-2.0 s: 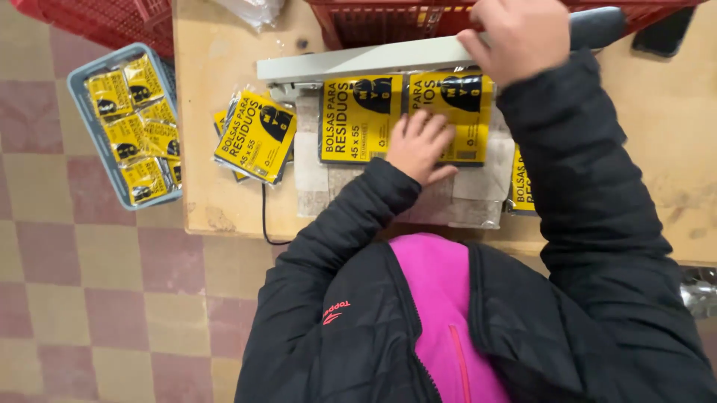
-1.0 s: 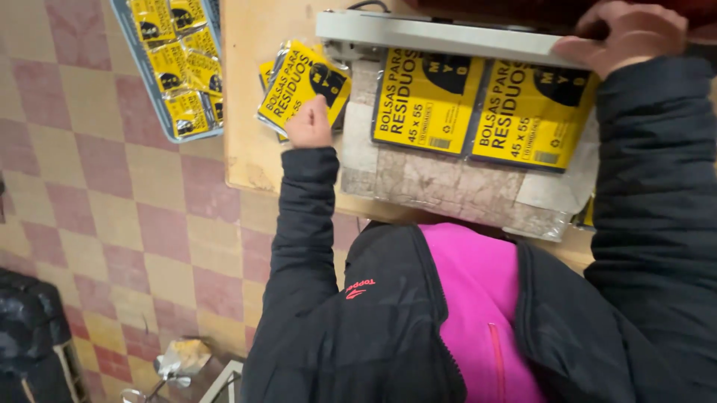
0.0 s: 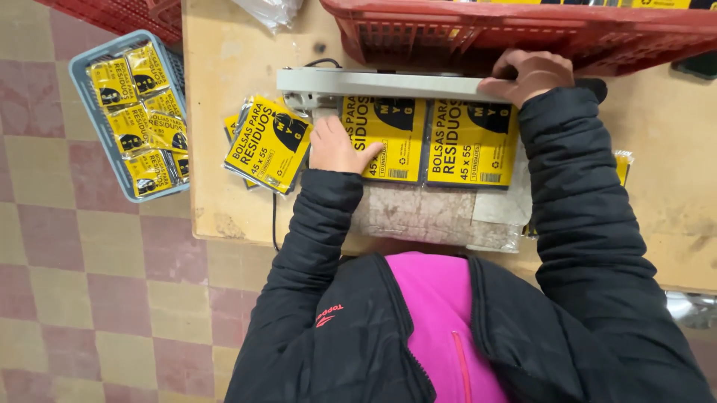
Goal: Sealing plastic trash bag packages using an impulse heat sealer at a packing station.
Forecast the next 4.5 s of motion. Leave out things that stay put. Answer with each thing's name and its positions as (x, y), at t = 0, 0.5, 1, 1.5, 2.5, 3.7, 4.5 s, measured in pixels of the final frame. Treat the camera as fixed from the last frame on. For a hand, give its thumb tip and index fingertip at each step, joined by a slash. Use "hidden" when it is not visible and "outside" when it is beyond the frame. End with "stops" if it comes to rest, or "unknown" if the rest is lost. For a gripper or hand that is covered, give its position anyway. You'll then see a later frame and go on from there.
gray heat sealer lever with dark handle: (443, 86) (447, 80) (530, 74) stops
yellow trash bag packet: (381, 139) (385, 124) (384, 112) (372, 138) (342, 155) (534, 175) hidden
yellow trash bag packet: (470, 142) (470, 142) (488, 109) (469, 112) (513, 179) hidden hidden
stack of yellow trash bag packets: (620, 170) (620, 170) (620, 170) (620, 170) (620, 170) (537, 176) (613, 208)
left hand: (379, 144)/(337, 122) (378, 137)/(340, 113) (363, 121)/(346, 113) (351, 151)/(342, 128) (320, 178)/(314, 156) (519, 277)/(514, 256) (600, 221)/(587, 192)
right hand: (482, 86)/(500, 67) (485, 76)/(506, 59) (501, 108)/(515, 109) (480, 107)/(526, 62) (530, 180)/(548, 167) (532, 152)/(558, 129) (614, 226)/(614, 197)

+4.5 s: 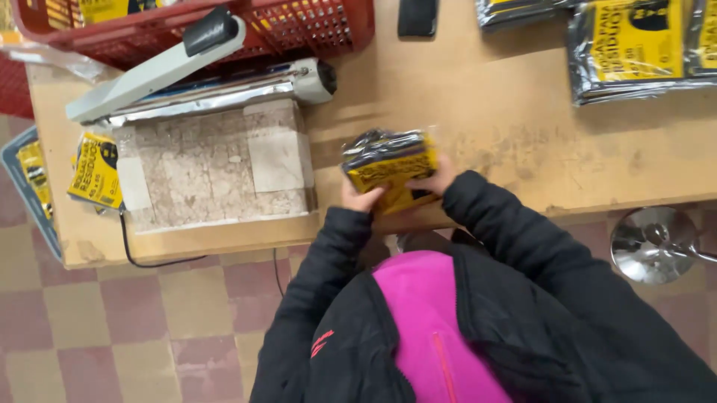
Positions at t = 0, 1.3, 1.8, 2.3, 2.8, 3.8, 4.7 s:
stack of yellow trash bag packets: (390, 170) (456, 186) (476, 192) (523, 171) (540, 147) (497, 99) (528, 116)
left hand: (385, 184)/(367, 162) (425, 192)/(422, 144) (444, 195)/(453, 149) (496, 181)/(505, 127) (516, 152)/(515, 94) (490, 129)/(498, 131) (334, 190)/(342, 193)
right hand: (409, 187)/(404, 163) (453, 191)/(449, 169) (485, 236)/(477, 212) (530, 164)/(513, 146) (543, 129)/(520, 117) (505, 93)/(486, 81) (512, 109)/(521, 100)

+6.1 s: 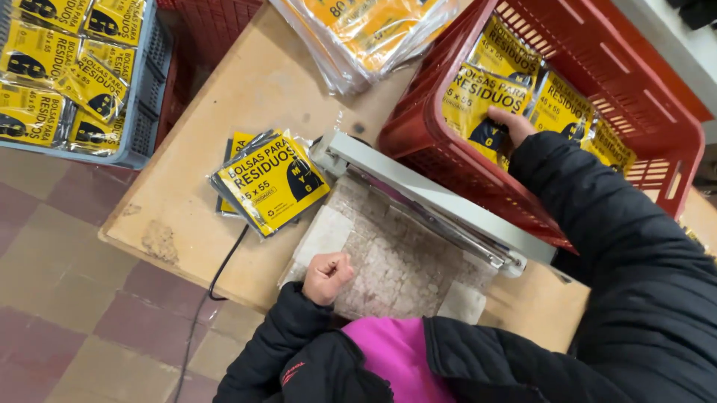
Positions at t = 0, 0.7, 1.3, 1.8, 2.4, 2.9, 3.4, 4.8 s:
thick stack of yellow trash bag packets: (484, 110) (486, 109) (564, 103) (359, 203) (197, 219) (198, 213) (200, 206) (235, 219)
left hand: (351, 270)/(336, 282) (350, 272)/(337, 281) (357, 269)/(346, 275) (225, 255)/(268, 197) (183, 248)/(165, 231) (185, 217)/(157, 193) (172, 203)/(168, 193) (178, 212)/(160, 198)
right hand: (492, 109)/(483, 114) (492, 115)/(481, 118) (578, 99)/(569, 79) (395, 205)/(369, 176) (219, 213)/(209, 173) (221, 213)/(224, 190) (242, 227)/(249, 215) (269, 180)/(270, 177)

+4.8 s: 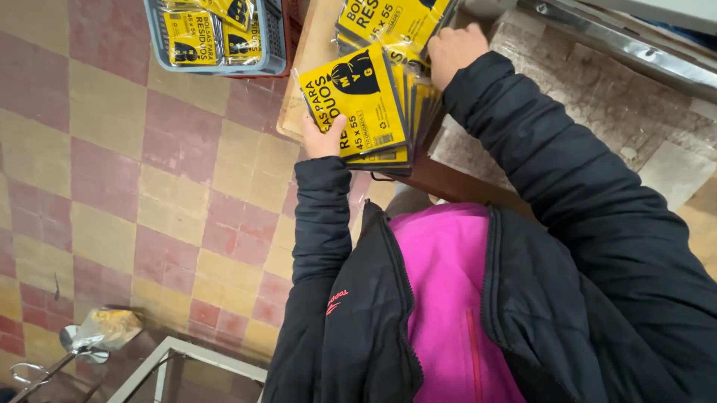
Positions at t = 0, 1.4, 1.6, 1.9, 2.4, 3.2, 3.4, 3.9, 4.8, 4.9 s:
thick stack of yellow trash bag packets: (379, 123) (379, 123) (379, 123) (382, 130) (365, 150) (352, 111) (354, 111) (360, 109) stops
yellow trash bag packet: (354, 103) (604, 105) (616, 110) (551, 106) (551, 106) (551, 106) (551, 106) (526, 119) (582, 148) (559, 129)
yellow trash bag packet: (394, 17) hidden (660, 162) (626, 161) (626, 161) (626, 161) (626, 161) (575, 166) (647, 210) (624, 188)
left hand: (343, 117)/(325, 105) (556, 87)/(555, 68) (589, 107)/(587, 65) (354, 154)/(321, 148) (347, 168)/(338, 155) (323, 131)/(272, 126) (335, 126)/(292, 103) (510, 66)/(490, 61) (546, 87)/(542, 77) (536, 64)/(530, 53)

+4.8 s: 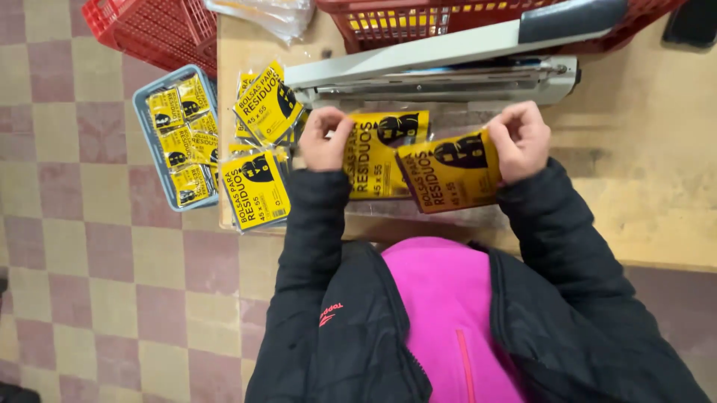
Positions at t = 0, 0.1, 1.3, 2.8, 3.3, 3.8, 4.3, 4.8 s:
gray heat sealer lever with dark handle: (454, 47) (454, 47) (454, 47) (443, 41) (435, 60) (427, 73) stops
yellow trash bag packet: (383, 151) (383, 144) (373, 125) (371, 113) (369, 118) (370, 124) (376, 123) (376, 123)
yellow trash bag packet: (450, 171) (450, 162) (462, 120) (452, 112) stops
left hand: (349, 125)/(341, 121) (351, 111)/(343, 107) (382, 163)/(352, 125) (429, 170)/(430, 131) (432, 161)/(438, 132) (434, 165)/(440, 139) (434, 193)/(442, 164) (361, 133)/(333, 115)
right hand: (491, 126)/(500, 125) (490, 110)/(497, 109) (488, 129)/(515, 108) (493, 41)/(505, 26) (467, 48)/(484, 38) (469, 67)/(483, 57) (479, 68)/(495, 59) (482, 68)/(496, 56)

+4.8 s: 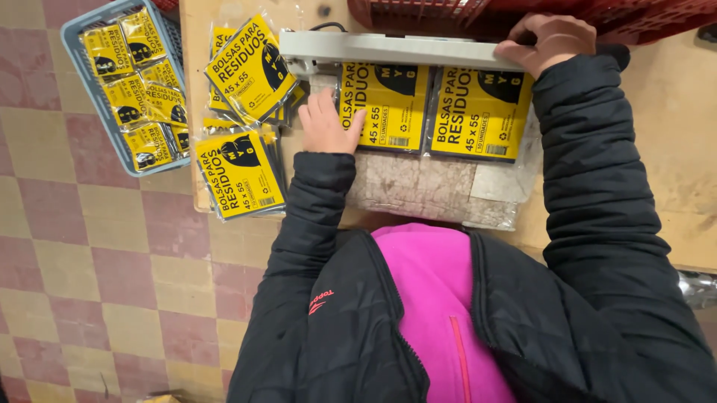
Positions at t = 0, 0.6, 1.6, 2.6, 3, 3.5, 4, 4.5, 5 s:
gray heat sealer lever with dark handle: (450, 52) (447, 50) (462, 57) (433, 65) stops
yellow trash bag packet: (383, 107) (383, 107) (383, 97) (371, 125) (406, 133) (549, 123) hidden hidden hidden
yellow trash bag packet: (479, 114) (479, 114) (479, 114) (487, 133) (466, 157) (601, 157) (572, 174) stops
left hand: (362, 114)/(332, 91) (373, 104)/(329, 89) (376, 94)/(336, 77) (353, 123)/(345, 103) (393, 139)/(393, 118) (342, 133)/(338, 125) (244, 161)/(203, 161) (234, 156)/(219, 149) (234, 155)/(218, 147)
right hand: (502, 51)/(518, 37) (496, 46)/(516, 34) (531, 17)/(542, 11) (510, 127)/(513, 109) (492, 144)/(495, 126) (623, 151)/(643, 127) (532, 118)/(541, 111) (303, 144)/(306, 133) (280, 135)/(275, 129)

